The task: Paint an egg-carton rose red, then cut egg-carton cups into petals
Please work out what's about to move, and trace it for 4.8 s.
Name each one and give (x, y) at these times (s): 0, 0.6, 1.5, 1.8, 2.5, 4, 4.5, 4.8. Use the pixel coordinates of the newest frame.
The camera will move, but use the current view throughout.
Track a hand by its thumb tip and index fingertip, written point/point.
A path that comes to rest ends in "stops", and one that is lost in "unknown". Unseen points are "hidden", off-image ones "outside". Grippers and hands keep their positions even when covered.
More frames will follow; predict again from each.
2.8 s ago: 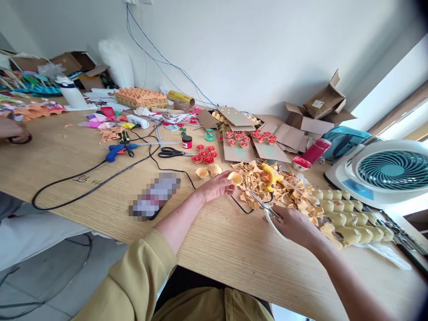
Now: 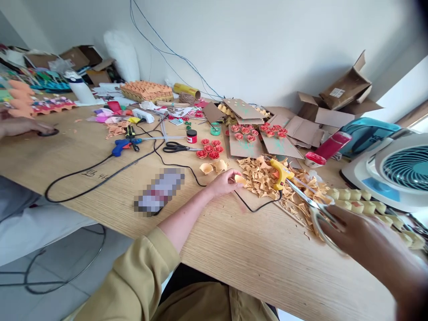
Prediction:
white-handled scissors: (306, 223) (269, 199) (265, 200) (265, 200) (272, 196) (265, 201) (275, 190) (275, 191)
orange egg-carton cup: (240, 180) (237, 177) (234, 181) (235, 181) (236, 181) (240, 187) (256, 200) (256, 199)
left hand: (245, 186)/(242, 179) (240, 185)/(240, 172) (240, 187)/(236, 177) (239, 188)/(236, 177) (229, 174)/(230, 166) (245, 181)/(239, 181) (260, 194)/(257, 196) (263, 200)/(256, 204)

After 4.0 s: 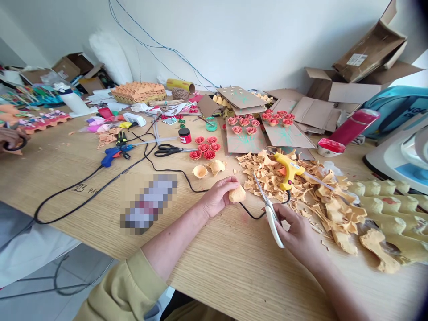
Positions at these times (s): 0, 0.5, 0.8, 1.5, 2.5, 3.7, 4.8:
white-handled scissors: (268, 207) (280, 195) (279, 196) (281, 197) (288, 200) (269, 212) (268, 214)
orange egg-carton cup: (237, 193) (257, 209) (256, 209) (255, 213) (254, 194) (253, 192) (250, 189)
left hand: (242, 186)/(236, 185) (260, 202)/(258, 202) (265, 210)/(256, 213) (266, 215)/(259, 214) (258, 200)/(255, 189) (257, 204)/(253, 186) (254, 193)/(257, 183)
right hand: (266, 216)/(270, 222) (261, 215)/(263, 202) (260, 217)/(264, 205) (260, 218)/(265, 205) (273, 215)/(276, 210) (267, 225)/(273, 222) (270, 224)/(281, 233)

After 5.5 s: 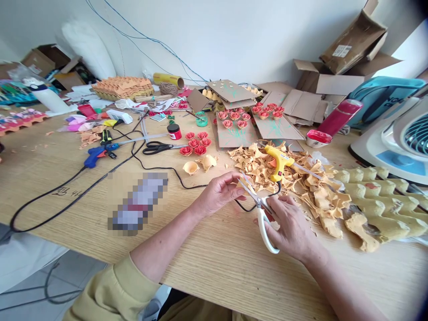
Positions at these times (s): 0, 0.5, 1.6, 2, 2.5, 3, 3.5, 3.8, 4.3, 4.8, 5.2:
left hand: (246, 191)/(249, 181) (245, 191)/(246, 175) (247, 196)/(247, 178) (246, 192)/(245, 178) (249, 198)/(244, 182) (248, 199)/(244, 181) (248, 199)/(245, 180) (245, 193)/(245, 175) (240, 184)/(241, 168) (238, 181)/(240, 168) (243, 186)/(241, 172)
right hand: (259, 217)/(270, 222) (260, 216)/(273, 225) (260, 216)/(272, 226) (258, 213)/(267, 221) (259, 216)/(265, 214) (258, 217)/(269, 219) (261, 216)/(272, 225) (259, 211)/(271, 222) (263, 212)/(267, 217) (261, 211)/(273, 221) (260, 215)/(268, 220)

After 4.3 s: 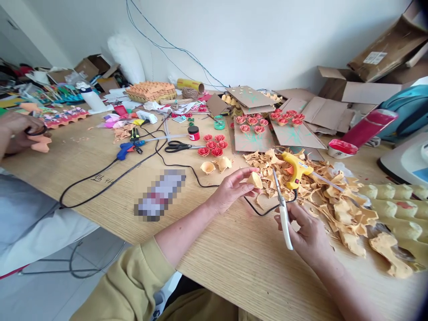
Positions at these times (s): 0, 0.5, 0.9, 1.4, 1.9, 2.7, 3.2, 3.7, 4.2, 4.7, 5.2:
white-handled scissors: (282, 206) (280, 206) (272, 207) (273, 206) (274, 209) (281, 204) (277, 206) (275, 206) (272, 208) stops
orange egg-carton cup: (255, 180) (255, 180) (254, 182) (257, 186) (258, 188) (260, 184) (255, 182) (253, 182) (254, 187) stops
left hand: (258, 186)/(258, 171) (256, 183)/(257, 171) (260, 189)/(258, 175) (265, 198)/(259, 184) (265, 201)/(258, 185) (261, 191)/(260, 176) (259, 190)/(257, 176) (261, 193)/(255, 176) (265, 198)/(256, 183) (267, 202)/(258, 185) (267, 203)/(257, 184)
right hand: (278, 217)/(281, 223) (276, 215)/(288, 227) (274, 220)/(282, 226) (273, 219)/(281, 220) (273, 220)/(285, 227) (276, 211)/(289, 225) (271, 214)/(279, 226) (271, 216)/(283, 229) (271, 218)/(279, 224) (271, 221)/(280, 226) (273, 222)/(285, 231)

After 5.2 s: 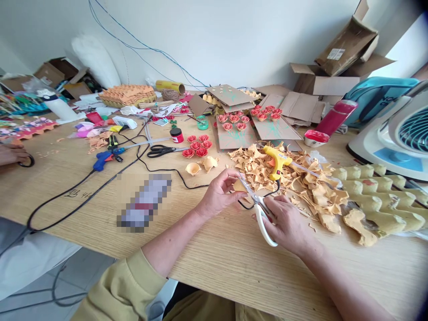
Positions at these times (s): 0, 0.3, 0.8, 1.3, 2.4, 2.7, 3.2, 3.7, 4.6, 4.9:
left hand: (250, 197)/(240, 180) (247, 193)/(242, 176) (236, 178)/(240, 171) (231, 177)/(242, 173) (240, 181)/(242, 169) (242, 184)/(240, 171) (245, 189)/(240, 179) (248, 194)/(240, 182) (243, 184)/(242, 174) (240, 183)/(237, 174)
right hand: (258, 214)/(269, 221) (257, 208)/(270, 218) (256, 209)/(265, 219) (261, 205)/(255, 220) (261, 205)/(255, 217) (252, 211)/(259, 221) (253, 212)/(261, 217) (254, 213)/(263, 219) (255, 205)/(263, 217) (253, 207)/(261, 217)

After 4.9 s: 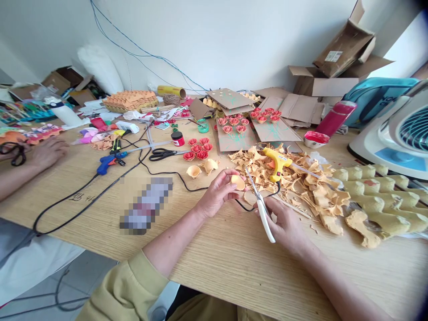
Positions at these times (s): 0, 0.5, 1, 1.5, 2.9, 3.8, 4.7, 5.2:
left hand: (240, 185)/(238, 176) (235, 179)/(240, 171) (236, 189)/(245, 177) (244, 192)/(244, 176) (242, 186)/(240, 176) (246, 192)/(244, 185) (245, 194)/(243, 182) (244, 194)/(242, 180)
right hand: (254, 208)/(262, 219) (255, 209)/(266, 220) (256, 208)/(268, 218) (257, 210)/(265, 217) (257, 210)/(263, 216) (256, 214)/(260, 213) (256, 216)/(266, 222) (257, 216)/(271, 224)

